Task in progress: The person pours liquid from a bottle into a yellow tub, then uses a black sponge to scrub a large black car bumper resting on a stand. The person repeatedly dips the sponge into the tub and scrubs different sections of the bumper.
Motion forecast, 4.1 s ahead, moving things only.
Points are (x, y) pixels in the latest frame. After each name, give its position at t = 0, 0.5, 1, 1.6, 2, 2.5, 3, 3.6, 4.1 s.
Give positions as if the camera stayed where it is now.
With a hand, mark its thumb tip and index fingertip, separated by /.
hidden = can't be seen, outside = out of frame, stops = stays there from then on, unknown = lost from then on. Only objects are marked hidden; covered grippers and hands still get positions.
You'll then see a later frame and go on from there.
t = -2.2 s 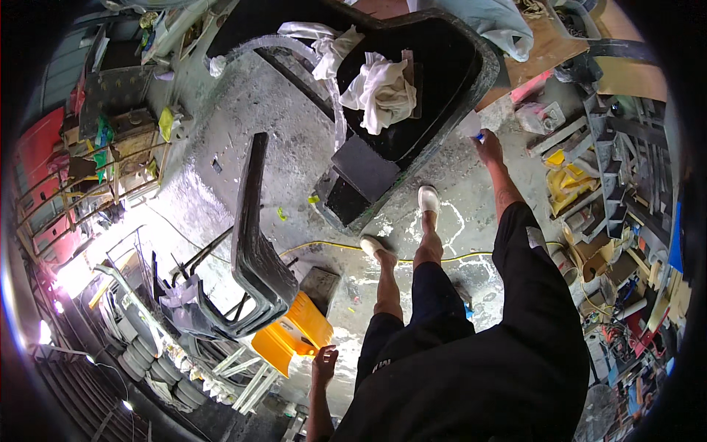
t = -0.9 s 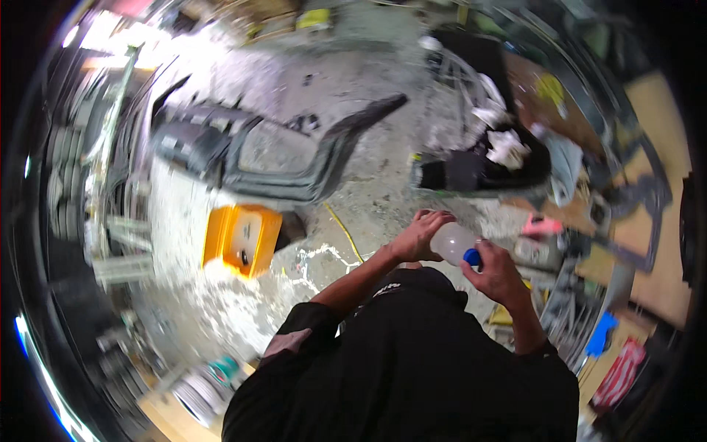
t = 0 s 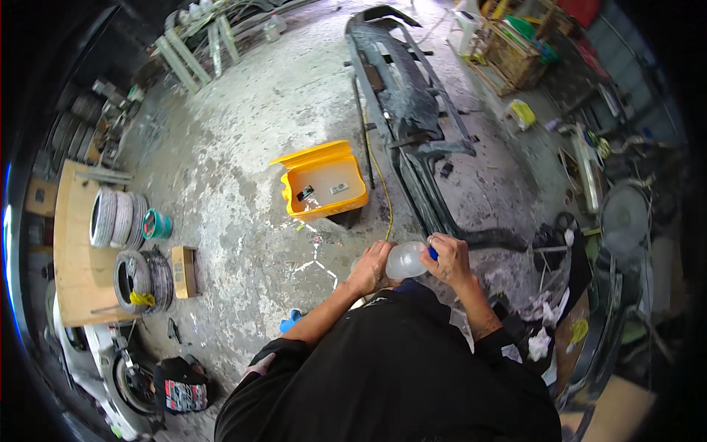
clear plastic bottle with blue cap: (409, 260) (352, 128) (377, 65) (383, 67) (376, 67) (384, 65) stops
left hand: (400, 280)/(396, 245) (354, 148)/(355, 131) (382, 59)/(371, 63) (391, 62)/(362, 63) (375, 57)/(354, 64) (355, 155)/(355, 161) (399, 181)/(398, 174) (337, 183)/(341, 185) (301, 158)/(309, 161)
right hand: (421, 250)/(436, 252) (423, 190)/(429, 189) (456, 224)/(458, 236) (443, 217)/(444, 229) (442, 218)/(443, 230) (446, 196)/(445, 201) (418, 169)/(411, 175) (348, 181)/(345, 182) (311, 151)/(312, 156)

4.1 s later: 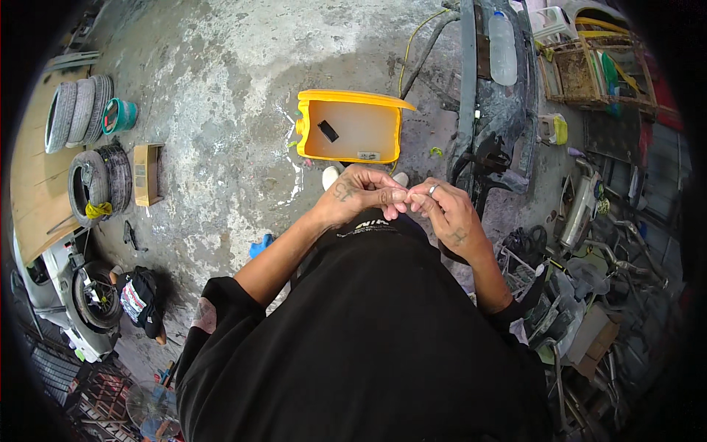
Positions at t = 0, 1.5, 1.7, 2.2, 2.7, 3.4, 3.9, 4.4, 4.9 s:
left hand: (399, 193)/(405, 197) (407, 190)/(410, 198) (408, 191)/(411, 199) (410, 197)/(411, 206) (409, 200)/(411, 204) (409, 201)/(409, 209) (343, 145)/(347, 155) (325, 157)/(321, 158) (344, 130)/(344, 118)
right hand: (420, 196)/(415, 196) (425, 199)/(421, 199) (425, 199)/(420, 200) (424, 204)/(420, 205) (423, 207)/(419, 208) (420, 210)/(416, 209) (441, 206)/(442, 199) (415, 204)/(418, 209) (364, 145)/(371, 136)

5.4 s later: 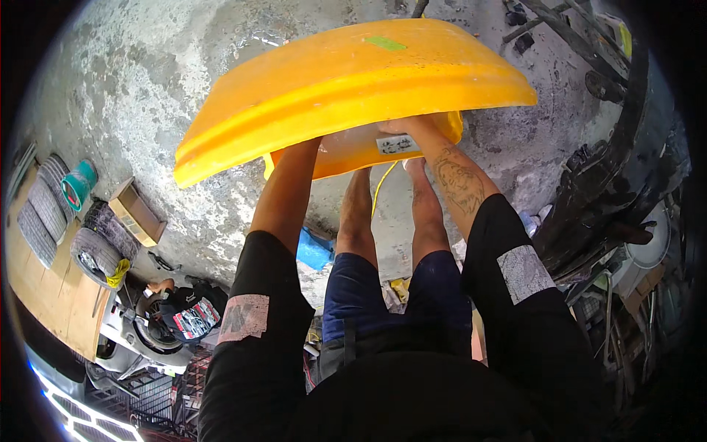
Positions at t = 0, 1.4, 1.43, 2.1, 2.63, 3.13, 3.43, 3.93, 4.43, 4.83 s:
black folded sanding pad: hidden (384, 103) (400, 98) (418, 102) (395, 118) (411, 166) (436, 193) (433, 181) (430, 163) (430, 163)
small black rectangular sponge block: hidden hidden hidden (330, 131) (331, 138) (332, 146) (320, 134) (301, 116) (281, 98) (281, 98)
long dark sanding stick: (632, 236) (632, 236) (632, 236) (632, 236) (632, 236) (632, 236) (632, 236) (632, 236) (645, 220) (573, 327)
left hand: (337, 92)/(333, 77) (313, 92)/(311, 82) (326, 87)/(324, 75) (335, 98)/(322, 80) (330, 77)/(317, 56) (412, 174)/(401, 141) (486, 240)/(480, 217) (486, 177)/(452, 124) (634, 245)/(654, 237) (594, 338)/(604, 313)
right hand: (379, 121)/(380, 99) (389, 89)/(403, 79) (399, 86)/(412, 77) (424, 105)/(431, 105) (413, 148)/(410, 145) (446, 221)/(443, 212) (467, 275)/(470, 257) (538, 304)/(550, 291) (570, 326)/(582, 314) (597, 331)/(600, 308)

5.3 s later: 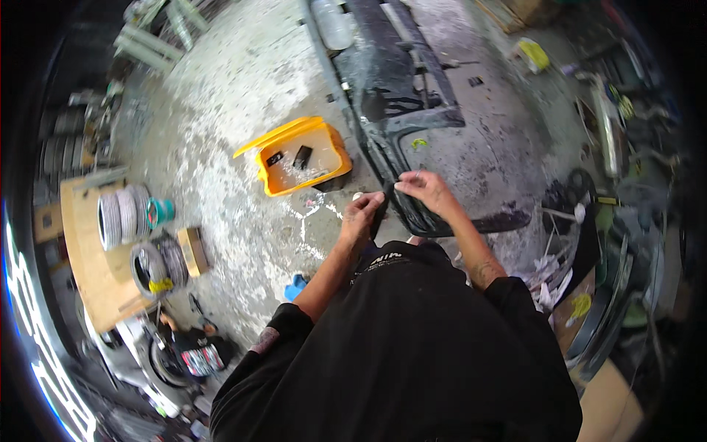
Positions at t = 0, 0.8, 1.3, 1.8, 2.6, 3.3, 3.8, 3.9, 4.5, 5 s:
black folded sanding pad: (302, 157) (318, 157) (298, 146) (409, 134) (399, 132) (407, 129) (442, 123) (427, 118) (435, 122) (428, 125)
left hand: (378, 195)/(385, 197) (322, 155)/(320, 153) (300, 152)/(294, 149) (400, 150)/(406, 137) (393, 142)/(401, 129) (396, 143)/(409, 128) (430, 137)/(443, 129) (420, 131)/(427, 116) (423, 133)/(435, 126) (414, 138)/(429, 127)
right hand: (403, 183)/(406, 178) (378, 54)/(389, 29) (366, 63)/(387, 34) (435, 94)/(450, 73) (441, 93)/(453, 76) (441, 94)/(453, 76) (438, 92)/(452, 75) (434, 90)/(452, 76) (434, 89)/(451, 87) (436, 89)/(446, 90)

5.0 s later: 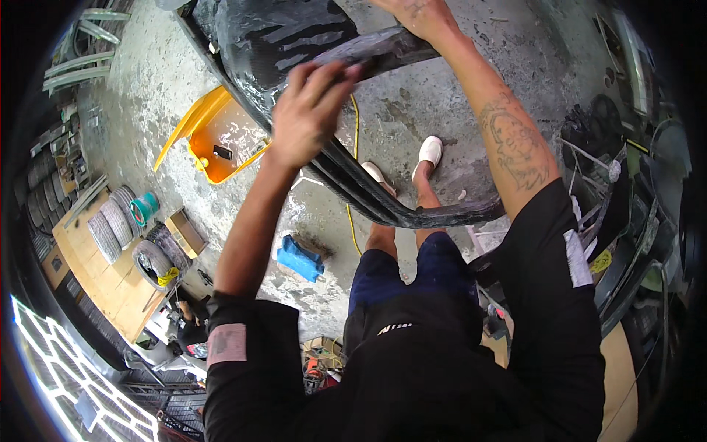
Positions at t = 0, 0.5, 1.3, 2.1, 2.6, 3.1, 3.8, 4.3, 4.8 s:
black folded sanding pad: (347, 73) (370, 57) (361, 64) (347, 71) (381, 58) (354, 67) (399, 56) (337, 76) (396, 41)
left hand: (336, 95)/(358, 71) (357, 87)/(382, 57) (348, 86)/(366, 67) (334, 90)/(351, 72) (363, 89)/(387, 69) (340, 90)/(362, 68) (381, 80)/(403, 67) (326, 98)/(345, 74) (380, 69)/(399, 44)

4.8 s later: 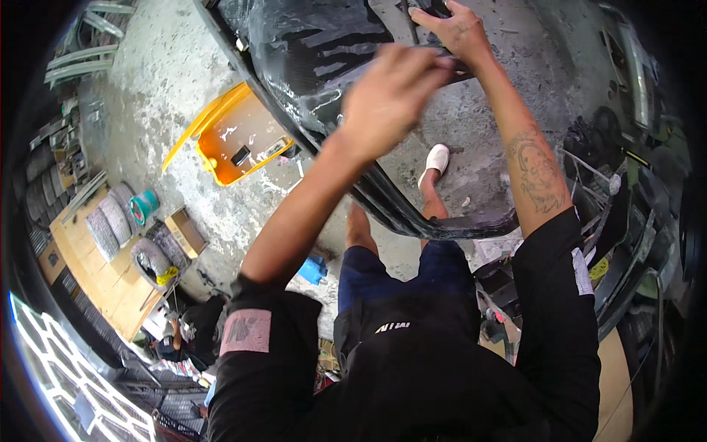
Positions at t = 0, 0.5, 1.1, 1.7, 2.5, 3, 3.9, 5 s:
black folded sanding pad: (441, 65) (271, 129) (288, 128) (414, 96) (315, 100) (319, 99) (380, 90) (446, 75)
left hand: (423, 90)/(444, 68) (275, 131)/(276, 130) (283, 134)/(278, 106) (401, 107)/(423, 89) (321, 102)/(313, 80) (324, 102)/(316, 80) (373, 103)/(387, 92) (439, 89)/(450, 67)
right hand: (412, 9)/(427, 8) (461, 14)/(468, 14) (417, 12)/(434, 10) (420, 10)/(444, 1) (413, 91)/(405, 91) (441, 92)/(424, 90) (463, 61)/(456, 61) (357, 103)/(400, 96)

